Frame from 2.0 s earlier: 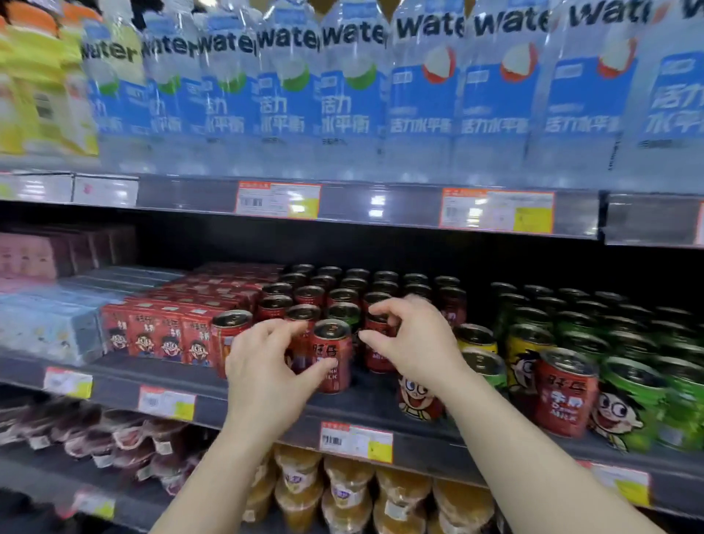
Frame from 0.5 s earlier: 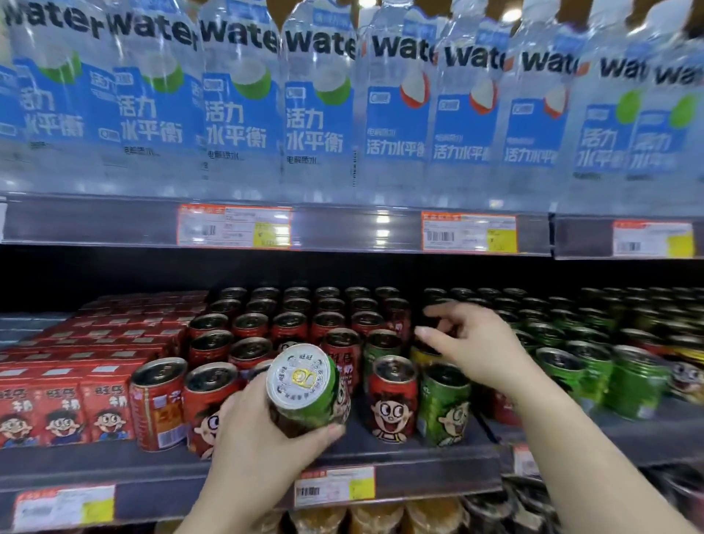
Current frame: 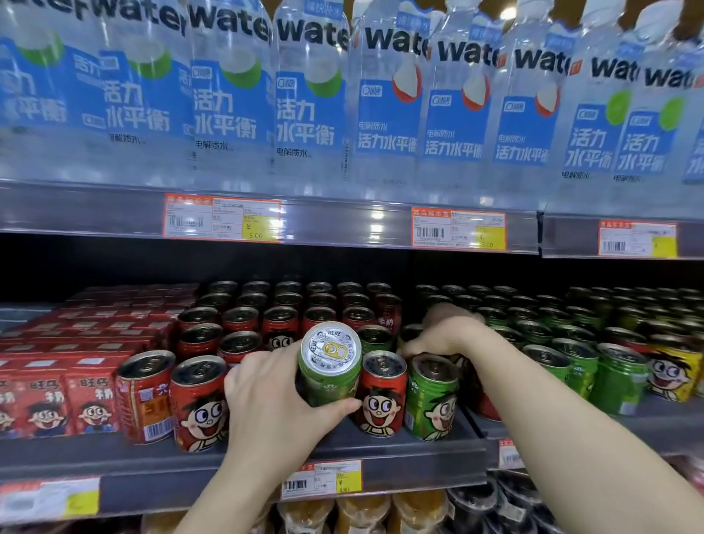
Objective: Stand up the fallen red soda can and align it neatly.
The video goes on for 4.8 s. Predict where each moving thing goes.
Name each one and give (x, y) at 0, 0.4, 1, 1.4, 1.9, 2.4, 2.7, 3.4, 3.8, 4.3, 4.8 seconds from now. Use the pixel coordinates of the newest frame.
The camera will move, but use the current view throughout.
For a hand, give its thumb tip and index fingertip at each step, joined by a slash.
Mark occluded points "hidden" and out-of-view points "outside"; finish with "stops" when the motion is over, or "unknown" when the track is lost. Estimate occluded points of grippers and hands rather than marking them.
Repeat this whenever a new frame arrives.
green cartoon can: (330, 363) (424, 341) (554, 333) (684, 357) outside outside (697, 380) (679, 374) (658, 374) stops
yellow cartoon can: (414, 337) (508, 314) (680, 333) outside outside outside outside stops
red cartoon can: hidden hidden hidden hidden (605, 339) (605, 339) (605, 339) (605, 339) (605, 339) (594, 338) (674, 314)
left hand: (363, 407)/(325, 346) (441, 349)/(417, 319) (587, 350)/(544, 315) outside/(674, 342) outside outside outside/(691, 369) (687, 382)/(678, 363) (696, 379)/(633, 351) (691, 380)/(631, 350) outside/(628, 315)
right hand: (393, 353)/(424, 341) (496, 333)/(517, 277) (664, 349)/(660, 294) outside outside outside outside outside (663, 330)/(646, 309) (620, 332)/(590, 336) (700, 310)/(675, 297)

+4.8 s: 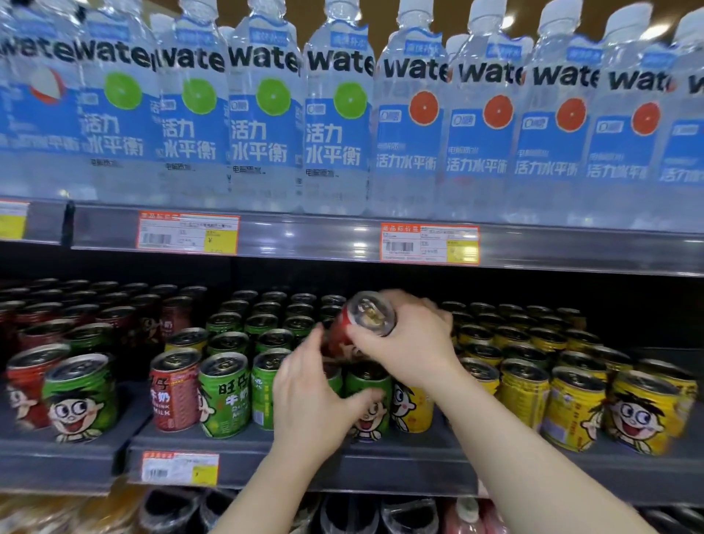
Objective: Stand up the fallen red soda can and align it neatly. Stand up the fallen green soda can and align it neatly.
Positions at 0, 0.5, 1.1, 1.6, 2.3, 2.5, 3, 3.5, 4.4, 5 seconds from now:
red cartoon can: (361, 325) (329, 364) (325, 357) (42, 407) outside outside outside stops
pinkish-red milk can: (443, 362) (443, 362) (450, 323) (129, 387) outside outside outside outside stops
green cartoon can: (80, 396) (80, 396) (80, 396) (80, 396) (80, 396) (80, 396) (87, 396) (6, 371) outside (152, 408)
green cartoon can: hidden hidden (93, 337) (93, 337) (93, 337) (93, 337) (93, 337) (97, 337) (105, 337) (206, 415)
left hand: (384, 389)/(325, 324) (374, 404)/(340, 358) (370, 395)/(321, 345) (89, 430)/(30, 395) outside outside outside outside outside (133, 468)/(122, 390)
right hand: (344, 319)/(365, 306) (444, 357)/(465, 337) (426, 338)/(454, 301) (98, 426)/(133, 360) outside outside (17, 403)/(98, 337) (12, 316)/(54, 298) (74, 355)/(128, 314) (171, 443)/(233, 386)

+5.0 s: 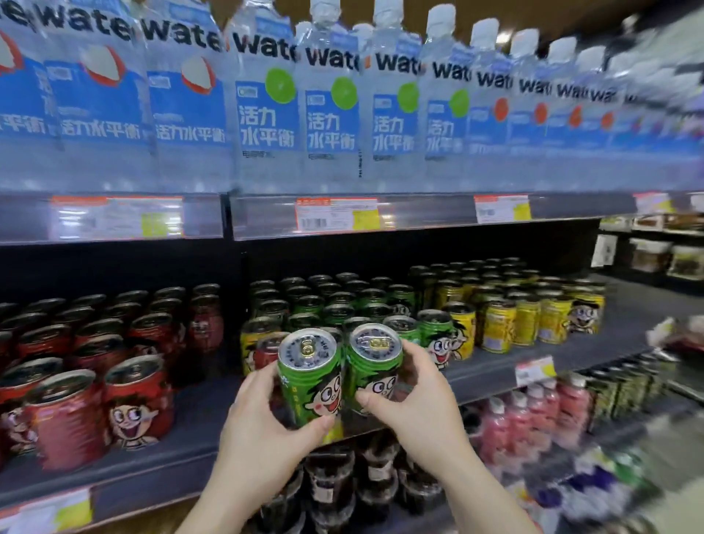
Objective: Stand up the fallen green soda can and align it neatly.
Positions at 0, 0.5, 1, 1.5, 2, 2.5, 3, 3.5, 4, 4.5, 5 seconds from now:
red milk can: (269, 351) (269, 351) (269, 351) (269, 351) (269, 351) (283, 362) (230, 366) (152, 349) stops
green cartoon can: (310, 377) (399, 364) (429, 351) (432, 342) (436, 338) (436, 338) (436, 338) hidden hidden hidden hidden
green cartoon can: (373, 366) (449, 341) (445, 315) (445, 315) (445, 315) (445, 315) (445, 315) hidden hidden hidden hidden
left hand: (337, 419)/(304, 361) (436, 388)/(390, 349) (466, 366)/(410, 334) (475, 356)/(413, 329) (447, 354)/(442, 352) (305, 369)/(251, 342) (216, 372)/(186, 333) (134, 425)/(131, 421) (118, 427)/(107, 425) (85, 421)/(68, 416) outside
right hand: (356, 393)/(387, 338) (443, 356)/(457, 318) (468, 340)/(475, 318) (465, 339)/(452, 324) (452, 355)/(452, 350) (315, 394)/(302, 371) (233, 389)/(245, 346) (171, 410)/(169, 353) (166, 409)/(176, 374) (138, 420)/(117, 410) outside

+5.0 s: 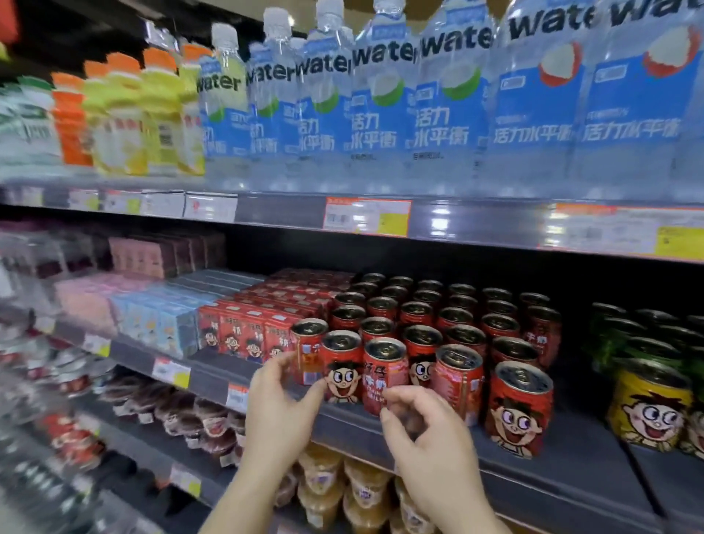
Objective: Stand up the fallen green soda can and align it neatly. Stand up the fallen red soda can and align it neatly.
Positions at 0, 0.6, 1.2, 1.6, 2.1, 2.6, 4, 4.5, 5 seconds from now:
red cartoon can: (309, 350) (304, 353) (328, 361) (317, 354) (320, 353) (322, 353) hidden hidden (314, 342)
red cartoon can: (342, 367) (344, 355) (354, 355) (357, 355) (351, 353) (363, 362) (365, 363) (366, 365) hidden
red milk can: (385, 374) (385, 374) (385, 374) (385, 374) (385, 374) (396, 379) (412, 386) (407, 373) (410, 373)
left hand: (324, 376)/(297, 346) (306, 361)/(309, 329) (330, 381)/(323, 331) (334, 374)/(306, 328) (342, 377)/(312, 317) (337, 376)/(317, 319) (364, 386)/(368, 340) (371, 388)/(371, 339) (411, 366)/(416, 327)
right hand: (379, 413)/(378, 406) (325, 396)/(342, 362) (338, 377)/(336, 359) (328, 385)/(329, 368) (339, 376)/(333, 362) (360, 362)/(389, 319) (395, 391)/(423, 349) (398, 386)/(412, 357) (461, 416)/(484, 363)

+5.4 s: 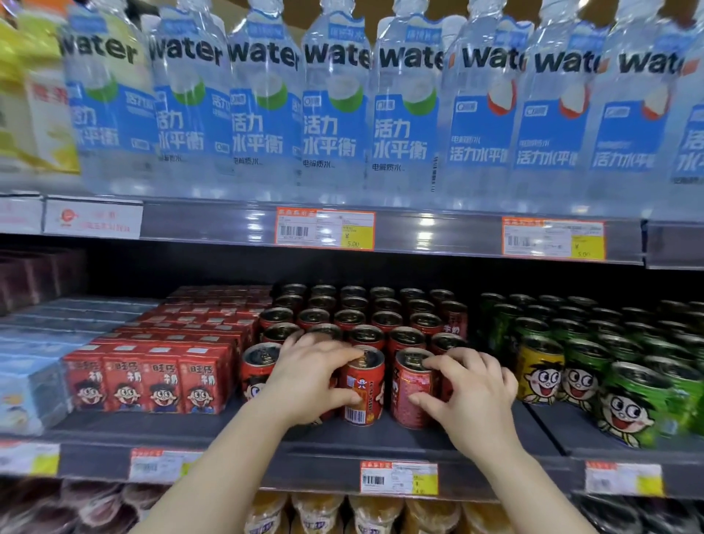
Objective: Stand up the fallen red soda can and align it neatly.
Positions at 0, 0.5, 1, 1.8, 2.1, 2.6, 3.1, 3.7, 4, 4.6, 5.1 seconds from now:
yellow cartoon can: (540, 369) (540, 369) (540, 369) (546, 368) (509, 366) (703, 420) outside outside outside hidden hidden
left hand: (364, 391)/(366, 338) (380, 383)/(373, 342) (360, 389)/(350, 336) (612, 382)/(566, 319) (568, 382)/(538, 361) outside outside outside outside outside outside
right hand: (410, 399)/(424, 366) (395, 378)/(424, 354) (409, 369)/(422, 345) (642, 404)/(672, 366) (646, 408)/(667, 362) outside outside outside outside outside outside

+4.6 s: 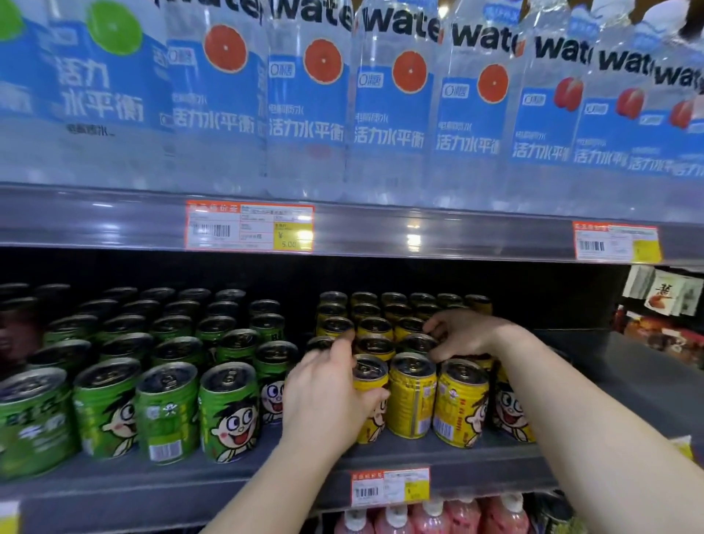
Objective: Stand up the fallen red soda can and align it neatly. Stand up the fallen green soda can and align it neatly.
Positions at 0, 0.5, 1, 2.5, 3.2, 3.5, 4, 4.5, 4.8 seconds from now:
green cartoon can: (449, 336) (427, 332) (257, 353) outside outside outside outside outside outside
green cartoon can: (30, 418) (30, 418) (30, 418) (30, 418) (50, 402) (46, 401) (40, 396) (31, 391) (31, 391)
left hand: (395, 378)/(351, 312) (393, 380)/(347, 313) (284, 399)/(265, 311) outside outside outside outside outside outside
right hand: (427, 358)/(419, 330) (426, 340)/(436, 311) (239, 389)/(261, 314) (3, 357)/(50, 339) (35, 410)/(60, 344) (14, 396)/(61, 348) (25, 388)/(63, 352) (35, 378)/(73, 352) (29, 374)/(72, 356)

